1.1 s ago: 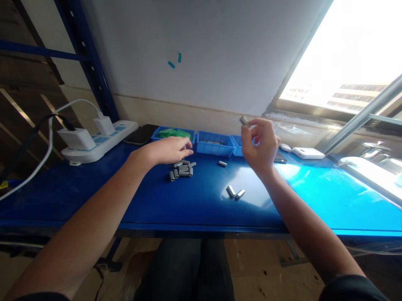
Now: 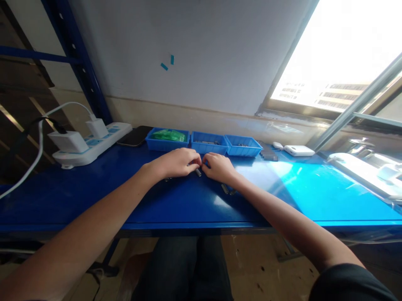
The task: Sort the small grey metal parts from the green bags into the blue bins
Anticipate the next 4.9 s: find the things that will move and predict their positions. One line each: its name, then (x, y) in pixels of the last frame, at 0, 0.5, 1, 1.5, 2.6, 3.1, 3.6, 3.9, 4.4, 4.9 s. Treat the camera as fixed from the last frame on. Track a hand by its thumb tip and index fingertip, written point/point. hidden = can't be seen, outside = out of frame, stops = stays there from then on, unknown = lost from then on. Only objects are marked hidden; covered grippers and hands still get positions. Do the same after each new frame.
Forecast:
grey metal cylinder: (199, 172) (203, 172) (205, 156) hidden hidden hidden hidden hidden hidden hidden
grey metal cylinder: hidden hidden hidden hidden hidden (171, 165) (174, 161) (199, 157) hidden hidden
grey metal cylinder: hidden hidden hidden hidden hidden (178, 168) (178, 168) (178, 168) (188, 161) (197, 155)
left hand: (197, 167)/(199, 167) (200, 172)/(200, 172) (202, 158)/(200, 154) (194, 168)/(192, 168) (191, 163)/(191, 159) (197, 154)/(196, 140) (176, 164)/(171, 163) (196, 159)/(194, 160) (183, 162)/(178, 162) (200, 159)/(197, 156)
right hand: (203, 165)/(204, 165) (257, 122)/(257, 115) (208, 157)/(208, 159) (221, 143)/(222, 140) (212, 148)/(212, 144) (207, 153)/(203, 151) (204, 158)/(204, 148) (198, 163)/(195, 159) (211, 148)/(213, 142) (197, 160)/(197, 157)

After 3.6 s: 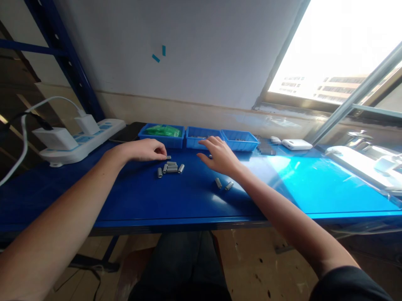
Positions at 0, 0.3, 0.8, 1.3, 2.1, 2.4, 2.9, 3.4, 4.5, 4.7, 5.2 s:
grey metal cylinder: hidden hidden hidden hidden (208, 156) (215, 122) hidden hidden hidden hidden hidden
grey metal cylinder: (168, 157) (192, 152) hidden hidden hidden hidden hidden hidden hidden hidden hidden
grey metal cylinder: (181, 168) (181, 168) (181, 168) (181, 168) (182, 167) (190, 159) (212, 113) hidden hidden hidden hidden
grey metal cylinder: (171, 164) (171, 164) (182, 157) (191, 150) hidden hidden hidden hidden hidden hidden hidden
grey metal cylinder: (172, 171) (172, 171) (172, 171) (172, 171) (172, 171) (172, 171) (172, 171) (180, 165) hidden hidden hidden
grey metal cylinder: (172, 167) (172, 167) (172, 167) (172, 167) (172, 167) (172, 167) (172, 167) hidden (185, 151) (189, 141) hidden
grey metal cylinder: (165, 169) (165, 169) (165, 169) (165, 169) (165, 169) (165, 169) (165, 169) (165, 169) (165, 169) (165, 169) (171, 162)
left hand: (170, 160)/(166, 160) (190, 154)/(189, 156) (178, 158)/(174, 158) (194, 153)/(192, 151) (185, 175)/(188, 164) (192, 165)/(189, 160) (186, 152)/(185, 150) (182, 160)/(179, 159) (185, 152)/(182, 155) (186, 146)/(184, 147) (174, 167)/(176, 161)
right hand: (199, 153)/(199, 143) (192, 158)/(190, 154) (207, 143)/(208, 137) (192, 155)/(192, 152) (210, 157)/(205, 156) (208, 126)/(207, 121) (209, 122)/(202, 116) (186, 165)/(184, 158) (191, 155)/(190, 147) (193, 142)/(191, 140) (207, 138)/(209, 132)

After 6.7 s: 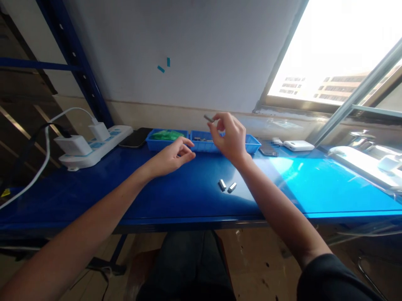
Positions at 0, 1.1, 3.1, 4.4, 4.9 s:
blue plastic bin of small dark metal parts: (251, 144) (246, 142) hidden (256, 134) (249, 134)
blue plastic bin of grey metal cylinders: (203, 141) (211, 140) (209, 152) stops
left hand: (197, 158)/(194, 151) (209, 137)/(207, 129) (210, 162)/(211, 153) stops
right hand: (206, 131)/(207, 127) (225, 139)/(228, 136) unknown

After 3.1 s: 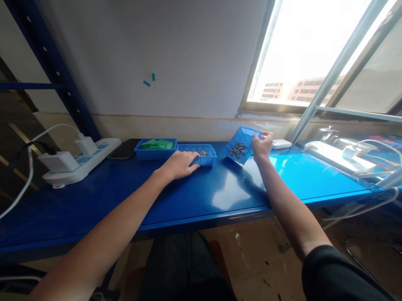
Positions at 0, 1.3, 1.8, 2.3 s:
blue plastic bin of small dark metal parts: hidden (238, 136) (234, 137) (216, 138)

